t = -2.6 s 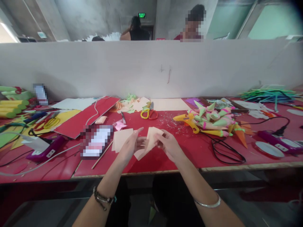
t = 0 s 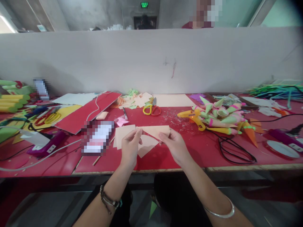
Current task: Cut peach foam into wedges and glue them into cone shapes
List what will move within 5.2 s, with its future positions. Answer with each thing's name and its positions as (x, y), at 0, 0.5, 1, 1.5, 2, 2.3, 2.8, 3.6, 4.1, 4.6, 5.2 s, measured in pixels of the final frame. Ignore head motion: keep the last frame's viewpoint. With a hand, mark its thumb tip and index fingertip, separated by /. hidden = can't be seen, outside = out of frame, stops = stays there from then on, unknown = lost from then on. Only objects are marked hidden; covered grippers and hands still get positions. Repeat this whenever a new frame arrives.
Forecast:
left hand: (141, 130)/(144, 134) (140, 129)/(143, 134) (140, 130)/(144, 134) (132, 126)/(137, 126) (150, 133)/(149, 140) (143, 130)/(145, 134) (131, 125)/(132, 125) (139, 129)/(137, 135) (140, 128)/(145, 127) (152, 136)/(152, 148) (147, 136)/(150, 144)
right hand: (159, 134)/(159, 135) (159, 134)/(158, 134) (159, 133)/(160, 136) (161, 133)/(163, 136) (160, 134)/(160, 137) (160, 134)/(159, 136) (161, 134)/(162, 135) (164, 133)/(165, 135) (162, 134)/(162, 137) (165, 132)/(166, 137) (165, 132)/(167, 138)

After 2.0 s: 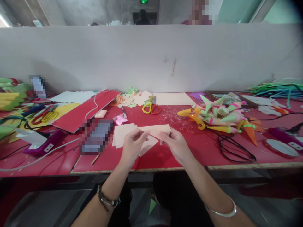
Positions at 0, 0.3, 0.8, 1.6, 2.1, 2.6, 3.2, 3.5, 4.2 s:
peach foam wedge: (156, 131) (156, 130) (158, 129) (160, 128) (158, 130) (160, 130) (160, 131) (163, 129) (162, 129)
left hand: (149, 131)/(148, 139) (142, 129)/(144, 132) (130, 124)/(131, 123) (139, 128)/(136, 133) (139, 127)/(144, 126) (151, 135)/(152, 147) (146, 135)/(149, 143) (138, 130)/(139, 130) (140, 133)/(139, 140)
right hand: (159, 133)/(160, 136) (160, 133)/(158, 135) (161, 133)/(162, 134) (163, 131)/(164, 133) (162, 132)/(162, 136) (164, 131)/(165, 136) (165, 131)/(166, 137) (168, 129)/(169, 135) (167, 129)/(169, 136)

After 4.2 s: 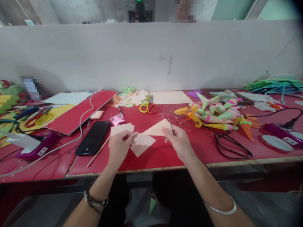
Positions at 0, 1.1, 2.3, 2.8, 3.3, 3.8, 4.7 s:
peach foam wedge: (159, 129) (161, 127) (157, 133) (158, 133) (157, 130) (158, 124) (141, 131)
left hand: (136, 133)/(135, 141) (134, 130)/(134, 138) (149, 140)/(148, 156) (146, 139)/(147, 150) (141, 138)/(146, 144) (120, 129)/(123, 145) (140, 134)/(137, 144)
right hand: (163, 129)/(165, 135) (166, 127)/(168, 134) (159, 133)/(163, 139) (162, 131)/(165, 138) (162, 129)/(165, 137) (164, 125)/(167, 132) (147, 105)/(148, 107)

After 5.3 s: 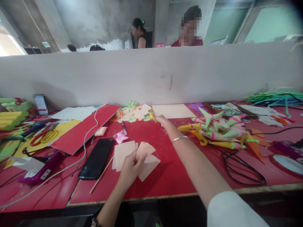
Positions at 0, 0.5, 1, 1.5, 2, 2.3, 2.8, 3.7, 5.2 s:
peach foam wedge: (144, 150) (141, 125) (134, 124) (130, 125) (137, 130) (138, 131) (137, 132) hidden (133, 143)
scissors with yellow and red handles: (153, 116) (180, 137) (172, 149) (167, 156) (168, 159) (169, 159) (169, 160) (167, 161) (172, 151)
left hand: (145, 154)/(141, 160) (139, 130)/(131, 139) (134, 127)/(128, 138) (128, 128)/(123, 139) (135, 134)/(124, 142) (138, 134)/(126, 144) (137, 134)/(127, 145) unknown
right hand: (152, 117)/(153, 117) (170, 146)/(170, 139) (162, 154)/(165, 152) (162, 162)/(165, 154) (162, 164)/(164, 156) (162, 164)/(165, 159) (162, 165)/(168, 163) (161, 167)/(163, 162) (173, 149)/(176, 147)

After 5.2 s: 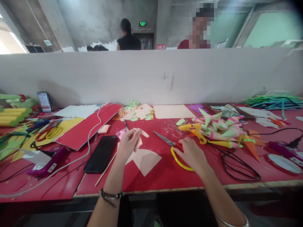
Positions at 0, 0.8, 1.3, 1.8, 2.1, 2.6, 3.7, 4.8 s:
peach foam wedge: (137, 139) (139, 142) (139, 141) (142, 140) (142, 140) (156, 153) (144, 133) (141, 130)
scissors with yellow and red handles: (174, 148) (183, 154) (183, 154) (183, 154) (183, 154) (183, 154) (183, 154) (154, 131)
small peach foam scrap: (145, 134) (146, 112) hidden hidden hidden hidden hidden hidden
left hand: (141, 130)/(138, 143) (146, 144)/(140, 132) (145, 141)/(132, 127) (151, 145)/(141, 128) (150, 144)/(141, 128) (149, 155)/(158, 140) (140, 160)/(140, 151) (137, 149)/(134, 155)
right hand: (174, 147)/(177, 145) (139, 110)/(139, 109) (145, 129)/(140, 125) (150, 147)/(143, 136) (154, 147)/(146, 138) (151, 160)/(144, 155) (144, 129)/(148, 133) (149, 127)/(148, 124)

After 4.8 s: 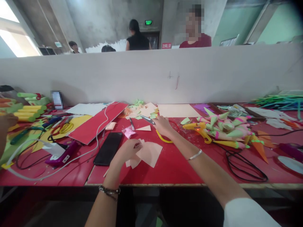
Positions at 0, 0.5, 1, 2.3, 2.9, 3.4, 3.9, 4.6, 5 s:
peach foam wedge: (151, 153) (150, 145) (167, 142) (179, 156) (180, 154) (180, 153) (179, 152) stops
scissors with yellow and red handles: (159, 129) (154, 123) (157, 123) stops
left hand: (142, 145)/(139, 151) (142, 141)/(142, 144) (155, 142)/(158, 141) (168, 166)/(171, 164) (172, 164)/(173, 163) (171, 159)/(168, 161) (171, 158)/(167, 160) (171, 157)/(166, 163) (168, 158)/(163, 163)
right hand: (154, 125)/(153, 122) (148, 118)/(147, 117) (170, 155)/(166, 145) (186, 167)/(182, 162) (189, 163)/(184, 162) (188, 159)/(186, 161) (193, 158)/(189, 158) (183, 157)/(185, 161) (184, 157)/(186, 161)

